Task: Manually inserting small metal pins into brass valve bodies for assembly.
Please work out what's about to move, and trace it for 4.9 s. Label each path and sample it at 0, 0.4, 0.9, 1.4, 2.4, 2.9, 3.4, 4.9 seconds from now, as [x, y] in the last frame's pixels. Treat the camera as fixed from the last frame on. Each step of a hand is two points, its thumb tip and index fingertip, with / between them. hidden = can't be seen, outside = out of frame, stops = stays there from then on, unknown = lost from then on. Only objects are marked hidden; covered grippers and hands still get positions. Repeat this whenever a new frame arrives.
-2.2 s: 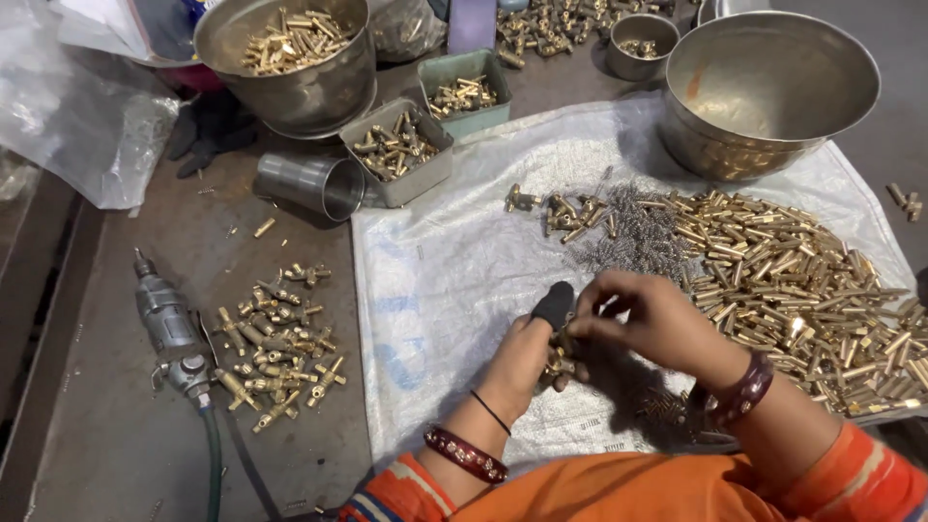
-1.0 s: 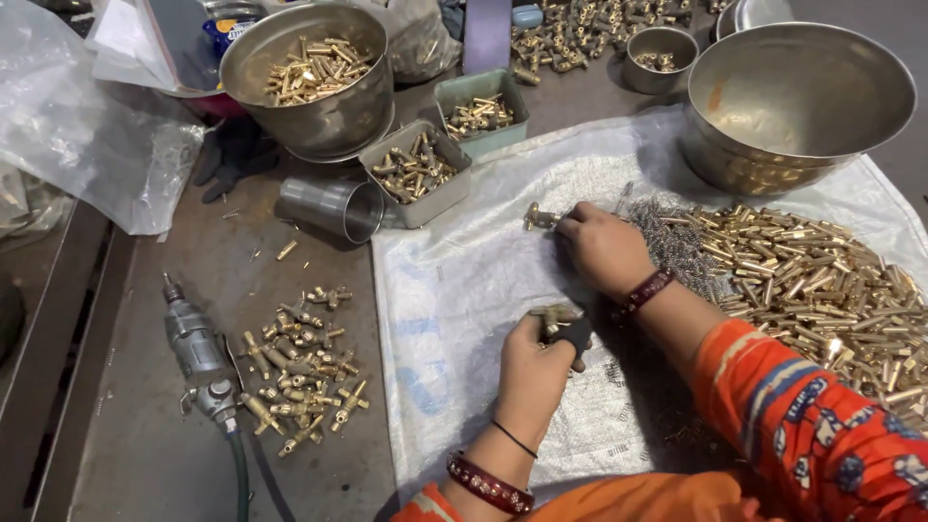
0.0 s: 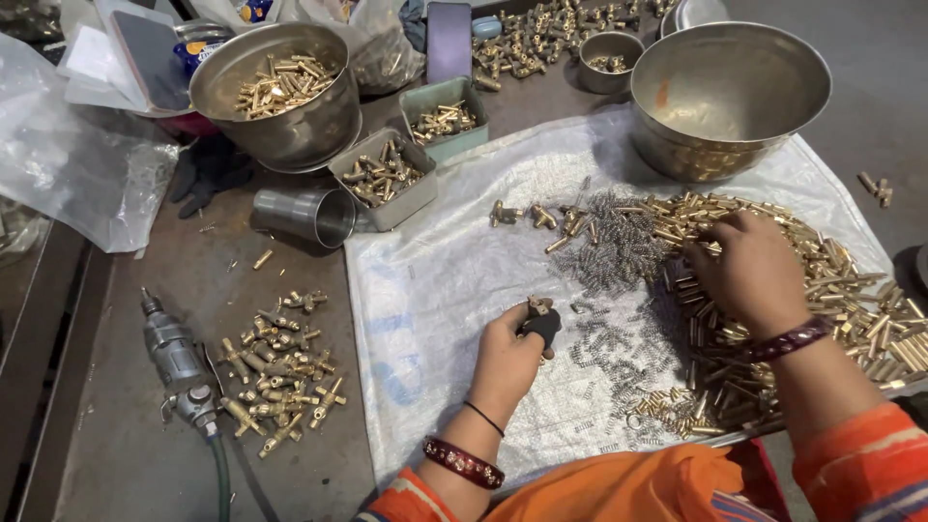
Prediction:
handful of brass valve bodies: [539, 309] [568, 343] [565, 349] [554, 361] [540, 352] [538, 348] [562, 377] [535, 345]
brass pin: hidden [647, 260] [577, 332] hidden hidden hidden hidden hidden
left hand: [545, 327]/[553, 308] [575, 354]/[594, 339] [583, 362]/[587, 353] [565, 329]/[581, 339] [531, 291]/[552, 328] [536, 290]/[551, 323] [571, 308]/[610, 310] [523, 290]/[553, 324]
right hand: [678, 252]/[691, 237] [650, 273]/[648, 257] [588, 327]/[575, 327] [662, 374]/[650, 351] [568, 339]/[562, 318] [563, 334]/[562, 315] [584, 340]/[580, 345] [570, 322]/[567, 303]

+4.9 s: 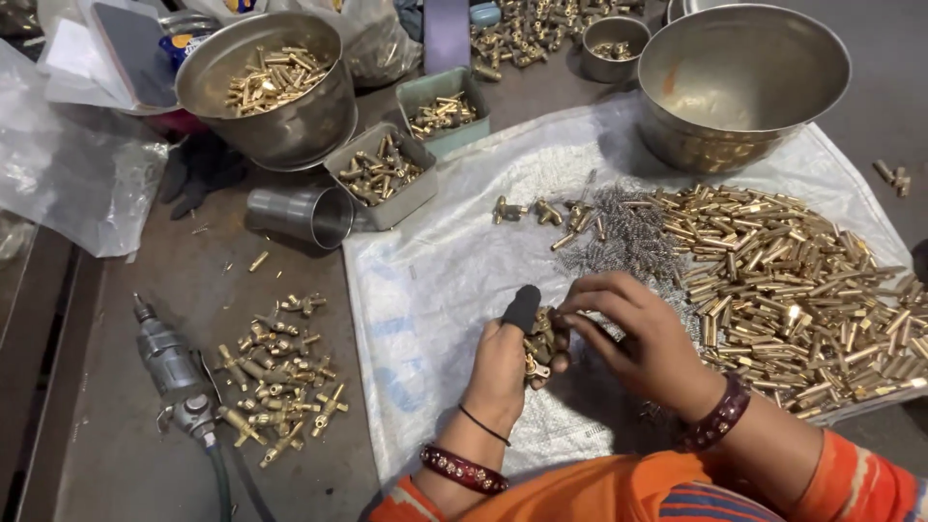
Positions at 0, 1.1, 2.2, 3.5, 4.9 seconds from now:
brass valve body: [508, 212] [508, 212] [548, 249] [567, 383] [562, 403]
left hand: [526, 292]/[558, 327] [549, 315]/[564, 338] [514, 293]/[548, 314] [575, 398]/[587, 382] [569, 422]/[582, 392]
right hand: [575, 325]/[572, 306] [573, 349]/[578, 336] [543, 265]/[547, 242] [716, 513]/[679, 477] [589, 395]/[580, 380]

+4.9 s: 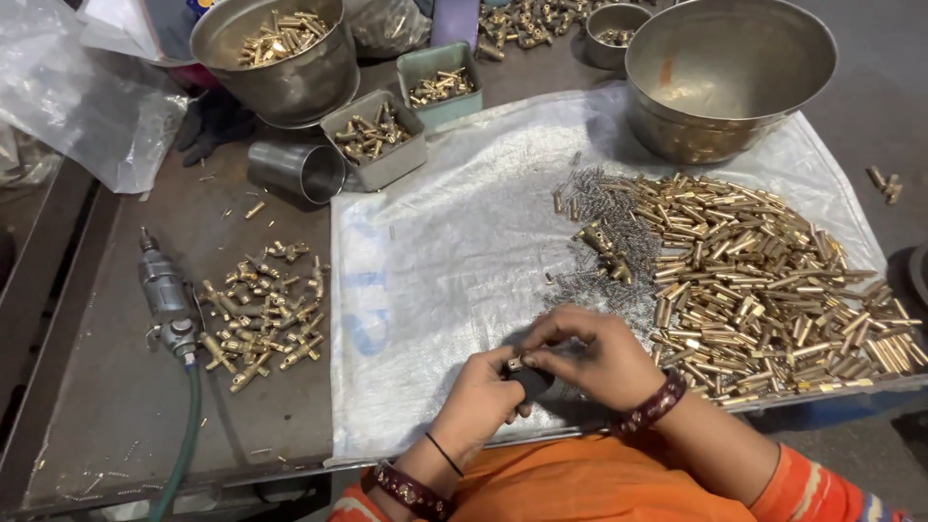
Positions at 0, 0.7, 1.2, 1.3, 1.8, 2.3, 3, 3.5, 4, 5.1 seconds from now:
brass valve body: [515, 365] [509, 358] [520, 361] [518, 366] [521, 374] [505, 374] [500, 366] [492, 373] [491, 387] hidden
brass valve body: [616, 267] [616, 267] [616, 267] [616, 267] [616, 267] [616, 267] [616, 267] [616, 267] hidden [519, 355]
left hand: [523, 387]/[541, 362] [513, 388]/[542, 362] [527, 386]/[549, 367] [533, 386]/[552, 372] [534, 391]/[548, 384] [512, 342]/[529, 375] [499, 328]/[518, 368] [493, 329]/[511, 366] [504, 345]/[520, 368] [520, 372]/[529, 344]
right hand: [536, 356]/[530, 342] [678, 248]/[668, 238] [556, 349]/[544, 337] [552, 348]/[541, 342] [549, 368]/[536, 355] [620, 372]/[604, 355] [574, 341]/[568, 327] [517, 368]/[514, 355] [556, 313]/[564, 298] [552, 355]/[543, 334]

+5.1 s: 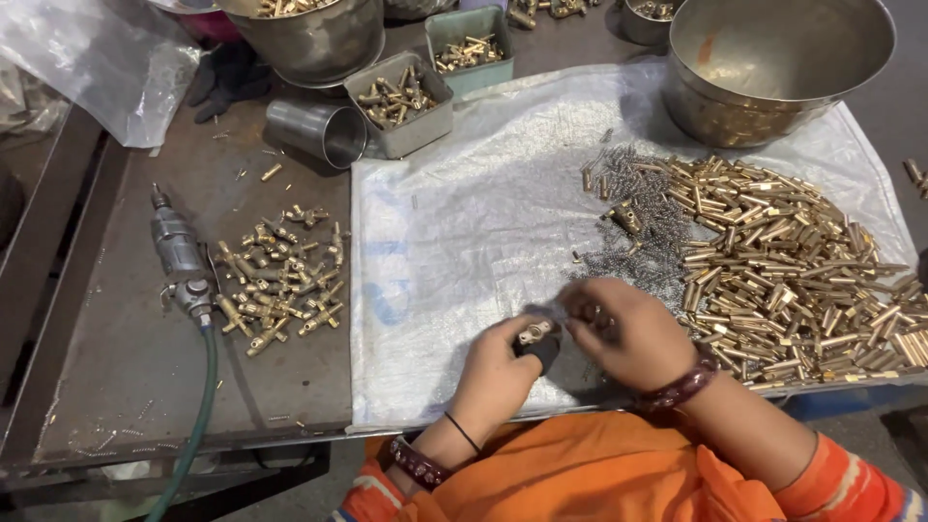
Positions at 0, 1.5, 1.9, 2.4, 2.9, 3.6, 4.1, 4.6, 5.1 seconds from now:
brass valve body: [534, 334] [520, 333] [532, 342] [543, 351] [521, 349] [511, 343] [512, 349] [516, 346] [535, 362]
left hand: [536, 351]/[546, 323] [531, 354]/[552, 339] [541, 363]/[559, 347] [550, 369]/[564, 359] [527, 316]/[542, 351] [503, 300]/[526, 344] [505, 311]/[521, 334] [507, 317]/[527, 331] [525, 317]/[554, 336]
right hand: [571, 336]/[563, 314] [687, 238]/[700, 222] [570, 331]/[563, 319] [571, 347]/[563, 327] [616, 367]/[611, 353] [559, 341]/[552, 327] [531, 350]/[530, 332] [536, 351]/[538, 338] [539, 340]/[536, 340]

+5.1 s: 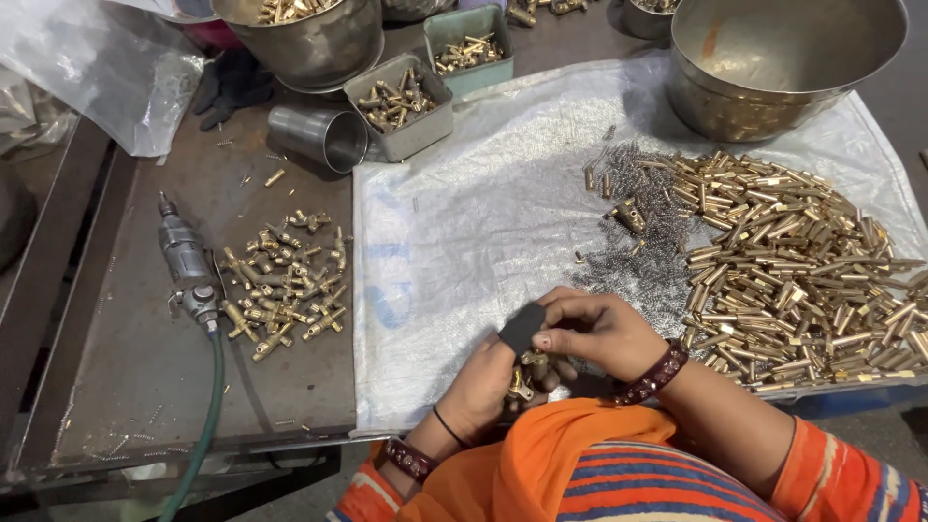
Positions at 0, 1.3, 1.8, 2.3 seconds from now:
brass valve body: [519, 387] hidden [484, 347] [492, 352]
brass valve body: [536, 362] hidden [488, 318] [494, 317]
left hand: [526, 318]/[556, 337] [547, 334]/[553, 329] [481, 294]/[504, 317] [479, 282]/[510, 316]
right hand: [541, 341]/[538, 341] [668, 447]/[649, 421] [811, 414]/[799, 412] [789, 369]/[782, 347]

